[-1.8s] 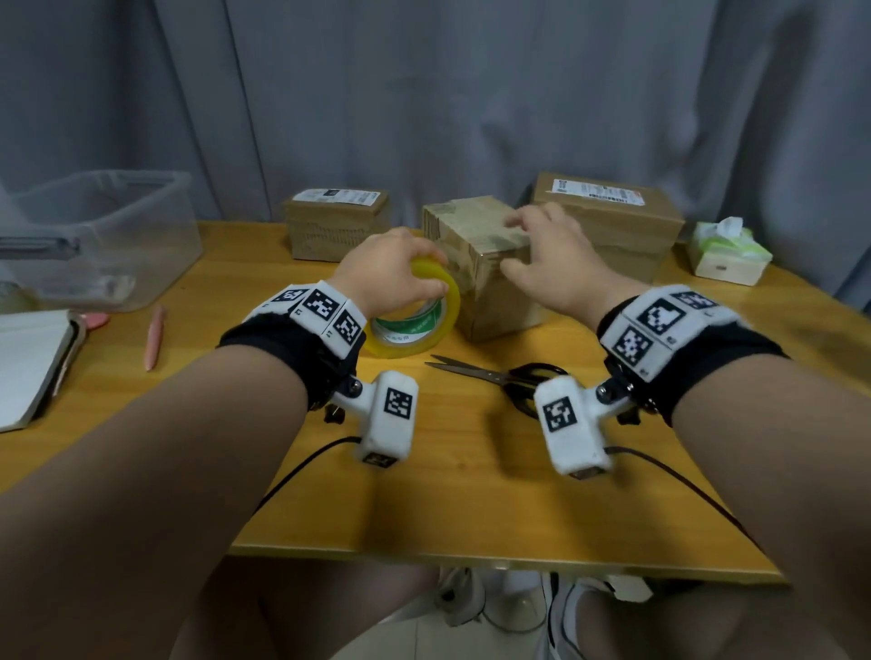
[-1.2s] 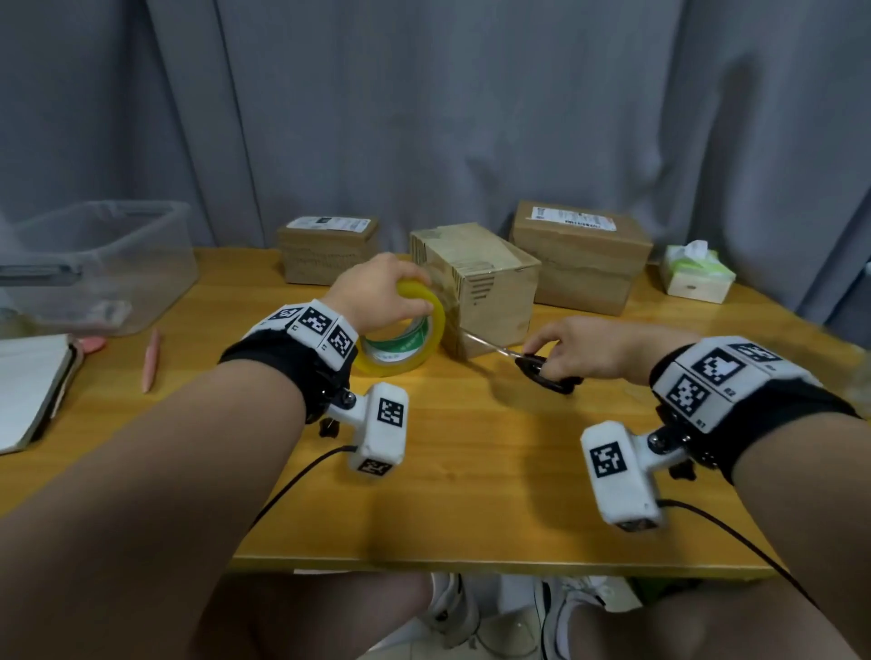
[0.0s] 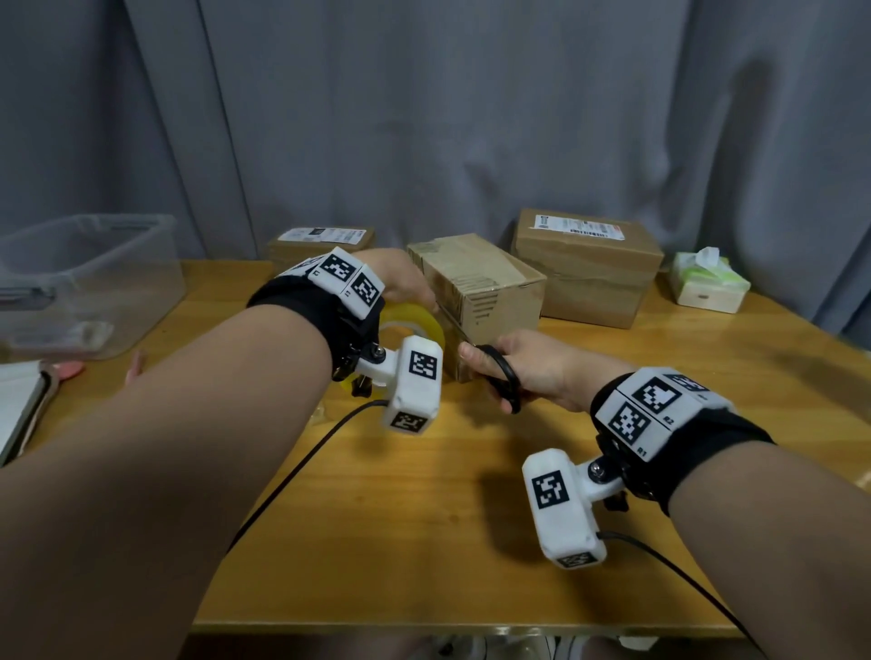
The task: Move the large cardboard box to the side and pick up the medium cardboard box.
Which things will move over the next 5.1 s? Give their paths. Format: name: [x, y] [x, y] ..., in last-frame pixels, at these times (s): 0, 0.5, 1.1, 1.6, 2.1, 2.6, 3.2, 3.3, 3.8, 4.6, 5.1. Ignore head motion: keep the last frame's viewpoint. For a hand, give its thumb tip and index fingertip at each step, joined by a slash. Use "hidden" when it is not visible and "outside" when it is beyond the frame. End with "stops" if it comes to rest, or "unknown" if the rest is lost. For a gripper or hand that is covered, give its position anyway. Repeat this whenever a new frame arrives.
yellow packing tape roll: [406, 337] [384, 360] [396, 379] [399, 375] [394, 378] [290, 333] [302, 340] stops
black-handled scissors: [487, 361] [492, 365] [499, 403] stops
medium cardboard box: [478, 297] [478, 297] [478, 297] [478, 297] [478, 297] [460, 302] [470, 303] [471, 301] [476, 300] [476, 294] [430, 300]
left hand: [439, 309]/[424, 304] [423, 303]/[425, 308] [431, 302]/[431, 305] [429, 305]/[425, 302] [434, 304]/[429, 305] [359, 306]/[351, 285] [505, 281]/[501, 271] [501, 283]/[501, 264] [486, 278]/[463, 260] [422, 283]/[428, 291] [429, 268]/[385, 270]
right hand: [453, 342]/[465, 378] [461, 385]/[487, 381] [424, 329]/[435, 336] [439, 297]/[452, 288] [434, 307]/[442, 321] [449, 292]/[458, 256] [481, 332]/[502, 256] [483, 327]/[508, 254] [502, 320]/[509, 253] [529, 312]/[515, 270] [459, 358]/[480, 299]

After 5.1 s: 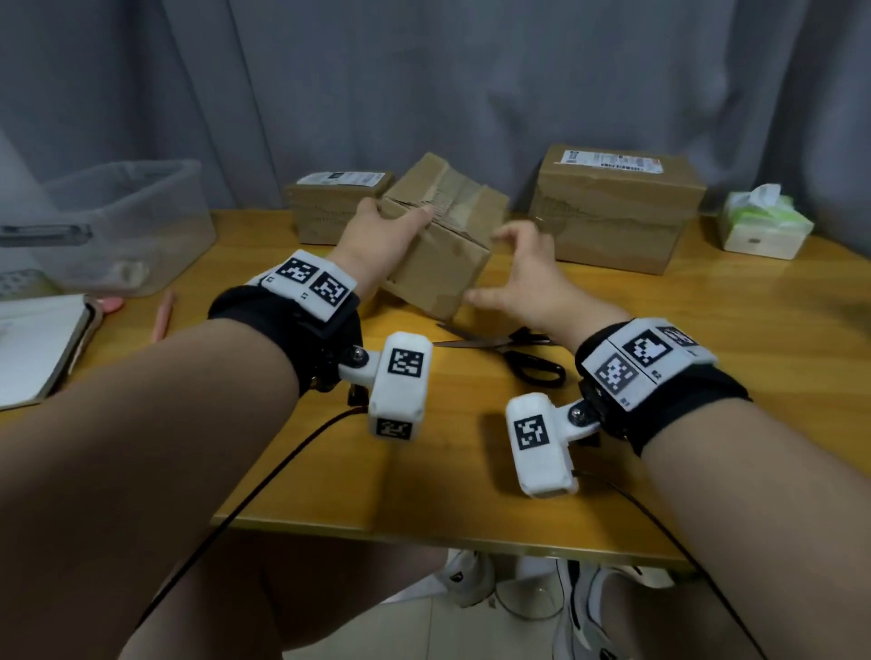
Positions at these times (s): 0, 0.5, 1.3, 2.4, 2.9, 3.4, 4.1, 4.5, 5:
yellow packing tape roll: [313, 277] [313, 277] [313, 277] [313, 277] [335, 302] [343, 229] [477, 121] [480, 161] [513, 206]
black-handled scissors: [505, 348] [590, 338] [575, 341] stops
medium cardboard box: [438, 235] [458, 248] [508, 302] [474, 312] [479, 301] [493, 298] stops
left hand: [434, 199]/[394, 206] [425, 210]/[405, 203] [460, 253]/[471, 267] [410, 240]/[409, 247] [362, 272]/[347, 262] [337, 203]/[327, 197] [441, 28]/[435, 71] [405, 107]/[390, 131] [354, 210]/[349, 229]
right hand: [465, 295]/[491, 235] [602, 332]/[609, 330] [529, 237]/[525, 234] [428, 266]/[469, 249] [437, 271]/[447, 248] [524, 218]/[543, 225] [475, 50]/[475, 82] [487, 66]/[501, 142] [434, 155]/[489, 150]

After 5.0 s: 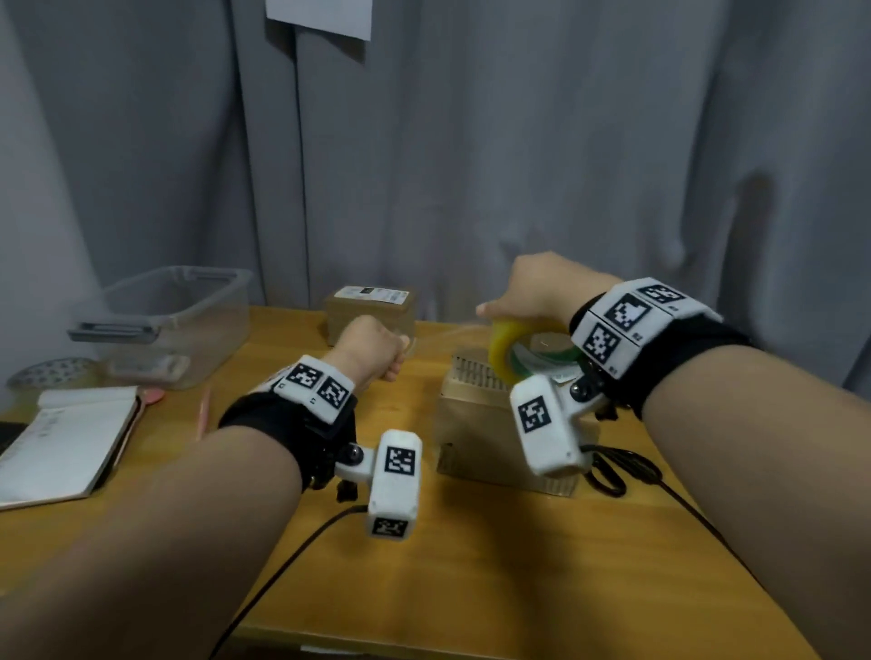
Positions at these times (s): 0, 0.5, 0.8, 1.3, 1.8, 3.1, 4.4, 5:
yellow packing tape roll: [540, 351] [526, 341] [522, 344] [519, 348] [523, 350] [601, 350] [656, 397] [639, 427]
medium cardboard box: [501, 423] [501, 423] [501, 423] [501, 423] [509, 420] [528, 419] [528, 418] [517, 418]
left hand: [404, 338]/[403, 356] [416, 375]/[415, 388] [424, 374]/[413, 389] [445, 362]/[418, 367] [432, 313]/[460, 369] [492, 376]/[476, 343] [526, 422]/[491, 353] [524, 418]/[497, 366]
right hand: [477, 306]/[521, 308] [472, 285]/[502, 288] [471, 296]/[492, 287] [471, 297]/[490, 291] [489, 298]/[488, 293] [532, 310]/[578, 288] [588, 355]/[623, 347] [578, 370]/[614, 360]

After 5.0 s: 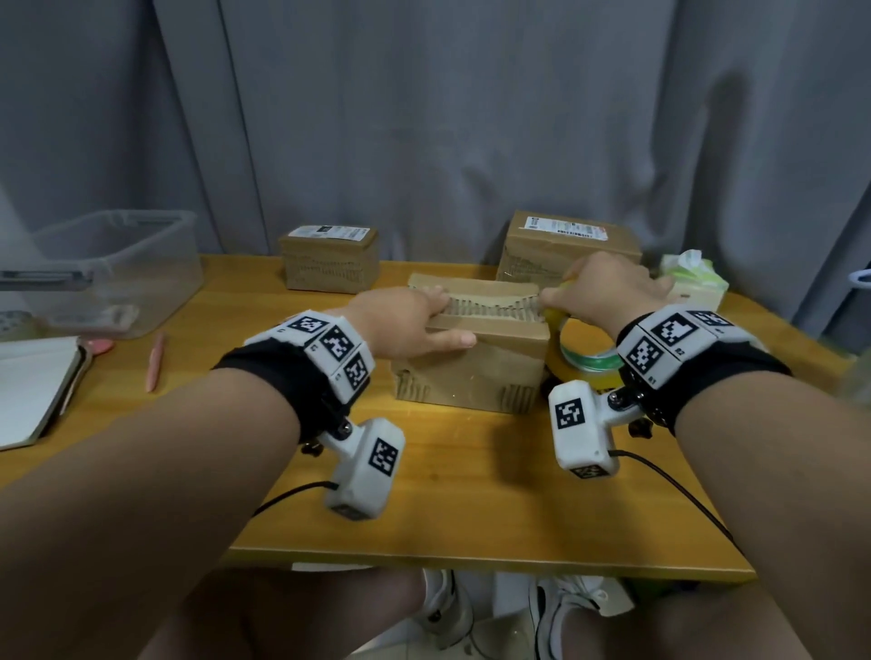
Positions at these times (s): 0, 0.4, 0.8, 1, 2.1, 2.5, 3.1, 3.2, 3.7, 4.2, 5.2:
yellow packing tape roll: [588, 342] [588, 336] [585, 336] [588, 329] [501, 199] [505, 208] [502, 200] [548, 206] [552, 289] [520, 276] [388, 239]
medium cardboard box: [472, 344] [472, 342] [477, 343] [470, 342] [447, 315] [449, 317] [447, 318] [443, 315] [453, 311] [430, 307] [417, 334]
left hand: [474, 341]/[451, 294] [513, 343]/[491, 297] [565, 333]/[480, 286] [557, 350]/[513, 288] [414, 256]/[416, 234] [426, 249]/[423, 235] [455, 297]/[424, 226] [450, 295]/[422, 228] [497, 278]/[477, 235] [475, 231]/[437, 233] [369, 286]/[360, 269]
right hand: [533, 292]/[571, 282] [538, 287]/[568, 278] [573, 326]/[589, 275] [597, 308]/[603, 267] [480, 169]/[435, 172] [474, 173]/[436, 182] [484, 159]/[440, 159] [501, 175]/[470, 187] [531, 254]/[485, 231] [525, 240]/[482, 216] [376, 218]/[331, 204]

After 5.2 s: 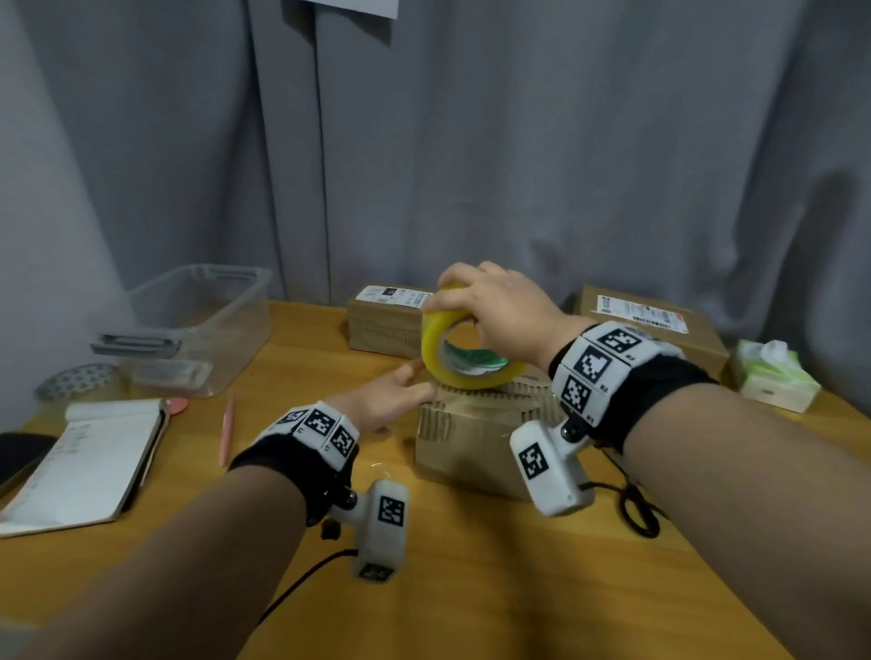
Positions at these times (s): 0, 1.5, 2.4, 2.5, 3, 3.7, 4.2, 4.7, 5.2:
yellow packing tape roll: [472, 340] [629, 415] [620, 441] [617, 441] [604, 324] [530, 290] [566, 324] [551, 322] [584, 349]
medium cardboard box: [487, 429] [503, 427] [505, 426] [502, 426] [528, 402] [497, 390] [470, 394] [466, 399] [463, 397]
left hand: [451, 390]/[434, 357] [527, 436]/[507, 382] [522, 429]/[499, 374] [511, 431]/[494, 372] [513, 369]/[498, 363] [515, 334]/[497, 288] [463, 342]/[454, 305] [492, 364]/[456, 326] [482, 385]/[459, 315]
right hand: [462, 318]/[418, 301] [602, 384]/[556, 384] [624, 399]/[557, 380] [623, 408]/[567, 375] [611, 286]/[580, 259] [547, 260]/[508, 226] [549, 287]/[503, 285] [532, 275]/[486, 273] [560, 313]/[513, 316]

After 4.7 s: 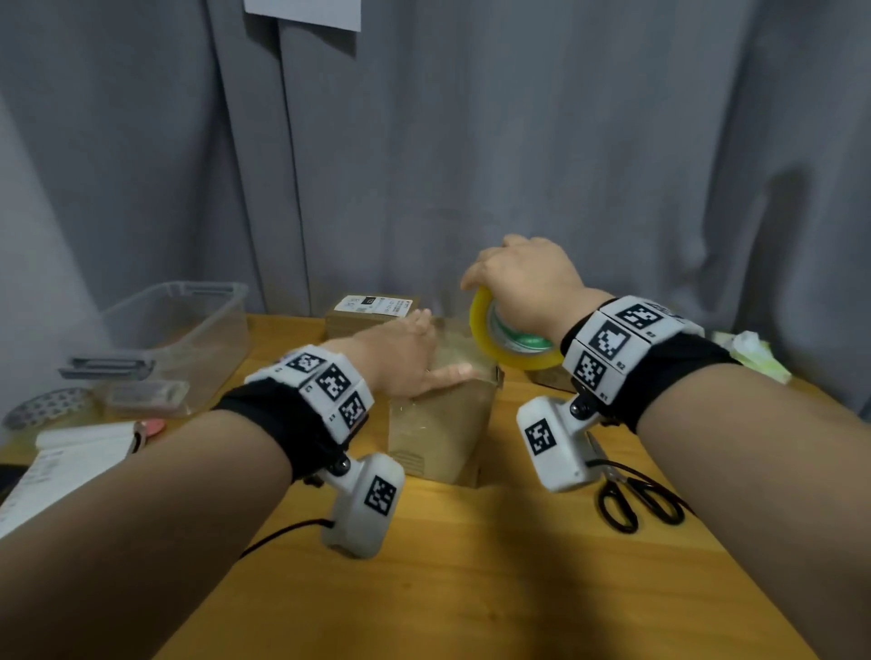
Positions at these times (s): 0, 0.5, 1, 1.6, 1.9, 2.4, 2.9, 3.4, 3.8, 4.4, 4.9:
yellow packing tape roll: [521, 324] [555, 349] [552, 385] [530, 322] [470, 361] [557, 367] [537, 371] [614, 415] [608, 431] [602, 439] [580, 460]
medium cardboard box: [442, 404] [440, 403] [439, 404] [496, 410] [489, 448] [489, 441] [489, 442] [479, 430] [480, 433] [482, 431] [486, 410]
left hand: [466, 369]/[431, 332] [457, 390]/[434, 321] [457, 391]/[438, 325] [492, 346]/[461, 322] [453, 410]/[435, 366] [446, 414]/[448, 376] [490, 455]/[463, 378] [462, 442]/[463, 372] [502, 450]/[489, 387] [506, 433]/[463, 373] [520, 423]/[520, 387]
right hand: [500, 279]/[456, 278] [530, 315]/[484, 320] [552, 339]/[481, 335] [524, 290]/[524, 257] [485, 338]/[440, 308] [531, 348]/[486, 345] [501, 340]/[463, 343] [604, 369]/[537, 375] [598, 383]/[533, 381] [588, 403]/[534, 386] [568, 431]/[532, 392]

